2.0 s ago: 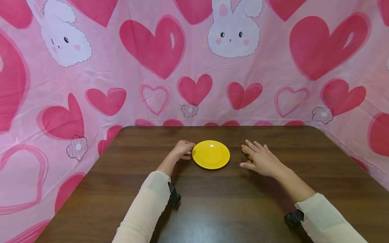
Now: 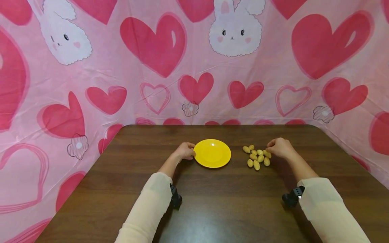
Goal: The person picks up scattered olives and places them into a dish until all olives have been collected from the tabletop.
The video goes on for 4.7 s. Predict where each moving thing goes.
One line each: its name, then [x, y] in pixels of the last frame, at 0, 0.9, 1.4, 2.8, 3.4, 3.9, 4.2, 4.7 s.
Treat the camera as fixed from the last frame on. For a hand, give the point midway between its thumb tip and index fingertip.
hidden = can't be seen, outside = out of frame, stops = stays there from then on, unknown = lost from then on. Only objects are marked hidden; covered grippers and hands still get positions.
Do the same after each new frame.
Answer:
yellow-green olive: [267, 155] [267, 153] [267, 153] [258, 138] [249, 138] [240, 138] [232, 138] [223, 139]
right hand: [269, 150] [269, 156] [270, 155] [262, 139] [253, 139] [243, 140] [235, 140] [225, 140]

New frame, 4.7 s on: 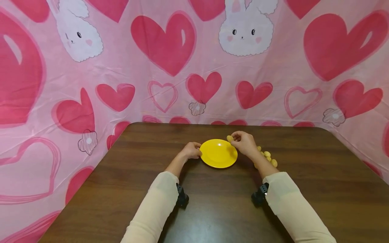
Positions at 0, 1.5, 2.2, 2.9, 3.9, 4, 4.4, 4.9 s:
yellow-green olive: [230, 139] [217, 145] stops
right hand: [232, 140] [217, 146] [217, 146] [217, 145] [221, 146] [222, 145] [229, 145] [237, 144]

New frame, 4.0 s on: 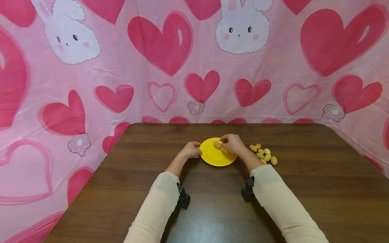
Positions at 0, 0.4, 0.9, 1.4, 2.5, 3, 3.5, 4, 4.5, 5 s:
yellow-green olive: [253, 148] hidden hidden hidden [252, 148] [251, 147] [250, 147] [249, 145] [247, 141] [240, 140]
right hand: [221, 144] [228, 144] [236, 143] [245, 142] [254, 147] [253, 148] [252, 148] [251, 145] [248, 142] [242, 140]

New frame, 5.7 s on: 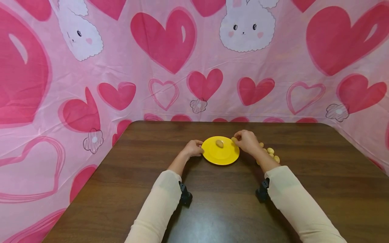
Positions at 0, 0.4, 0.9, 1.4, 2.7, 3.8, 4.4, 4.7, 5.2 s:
yellow-green olive: [235, 140] [231, 142] [227, 143] stops
right hand: [235, 141] [231, 142] [228, 144] [226, 144] [225, 145] [235, 144] [248, 142] [255, 142] [266, 145]

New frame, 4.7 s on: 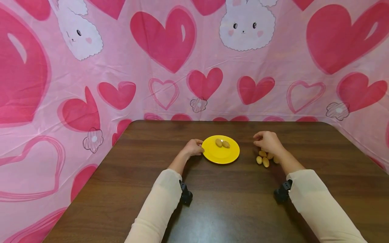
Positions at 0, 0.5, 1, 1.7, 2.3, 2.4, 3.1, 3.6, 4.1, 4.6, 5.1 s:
yellow-green olive: [270, 150] [270, 150] [270, 150] [271, 150] [273, 150] [273, 150] [268, 145] [259, 144] [250, 144] [242, 143] [234, 145]
right hand: [256, 141] [266, 144] [272, 149] [273, 151] [274, 149] [274, 149] [269, 145] [261, 144] [251, 144] [243, 144] [235, 145]

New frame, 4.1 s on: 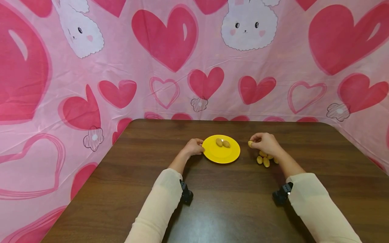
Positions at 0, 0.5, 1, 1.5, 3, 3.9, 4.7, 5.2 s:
yellow-green olive: [251, 144] [243, 143] [235, 145] [231, 146] [228, 146] stops
right hand: [252, 144] [244, 143] [236, 145] [232, 146] [228, 146] [231, 144] [246, 135] [257, 131]

